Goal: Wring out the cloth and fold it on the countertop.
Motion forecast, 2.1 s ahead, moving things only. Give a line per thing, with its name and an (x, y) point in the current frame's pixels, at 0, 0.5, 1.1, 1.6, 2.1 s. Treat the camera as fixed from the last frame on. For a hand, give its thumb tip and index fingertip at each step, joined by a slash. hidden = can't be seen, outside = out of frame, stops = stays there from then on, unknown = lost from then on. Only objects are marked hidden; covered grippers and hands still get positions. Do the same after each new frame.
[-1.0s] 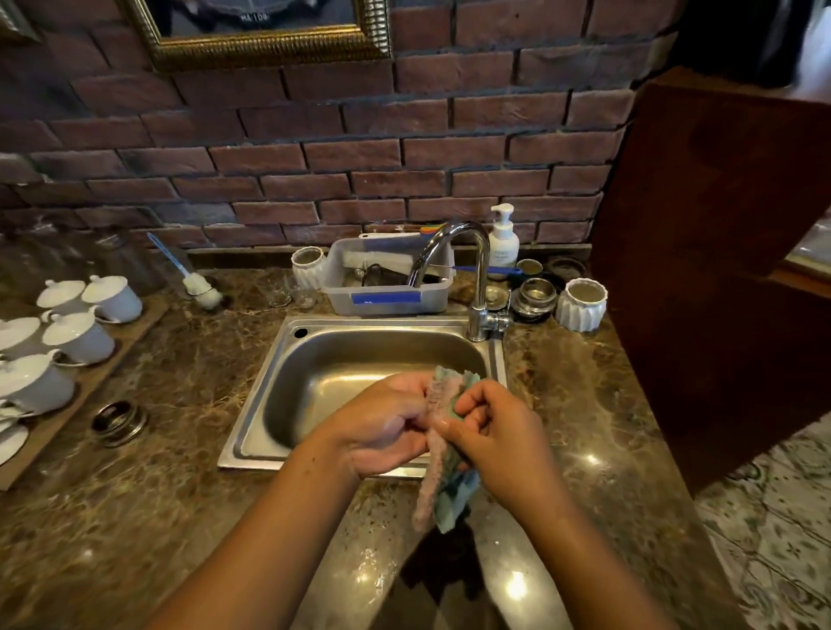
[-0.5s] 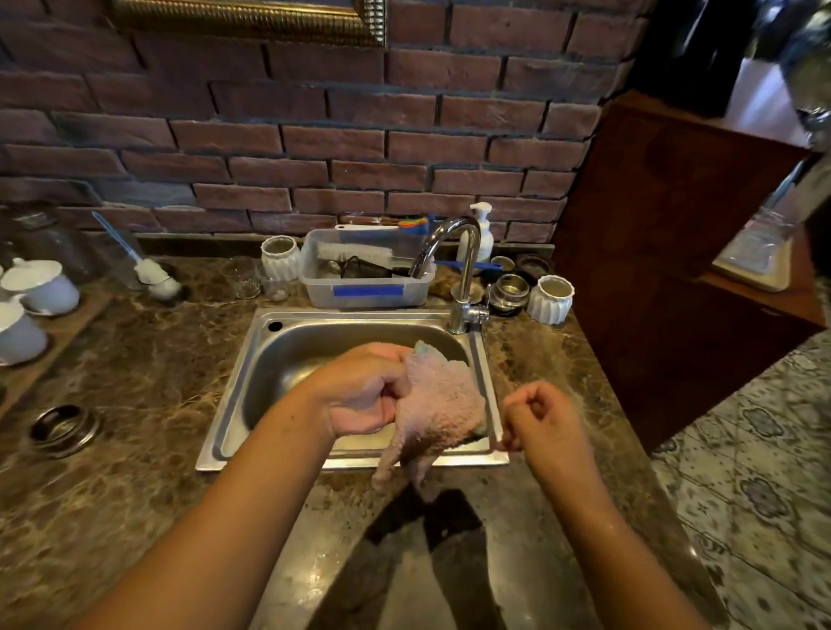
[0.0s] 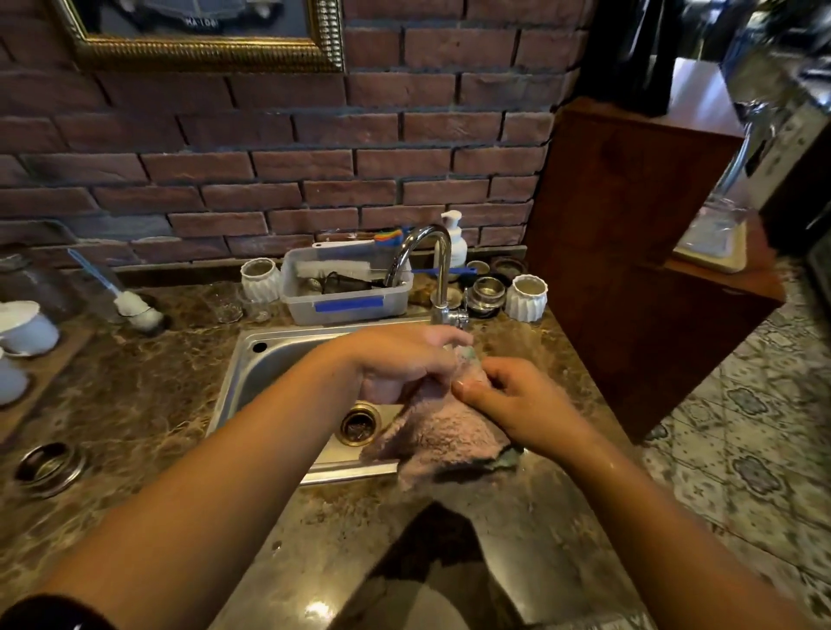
pink and green cloth: (444, 429) (586, 409) (604, 500) (590, 513) (581, 516)
left hand: (452, 386)/(478, 350) (549, 421)/(552, 415) (560, 467)/(562, 486) (565, 495)/(540, 468) (579, 537)/(548, 493)
right hand: (451, 381)/(463, 399) (600, 366)/(596, 374) (633, 457)/(632, 466) (612, 476)/(620, 471) (591, 527)/(590, 477)

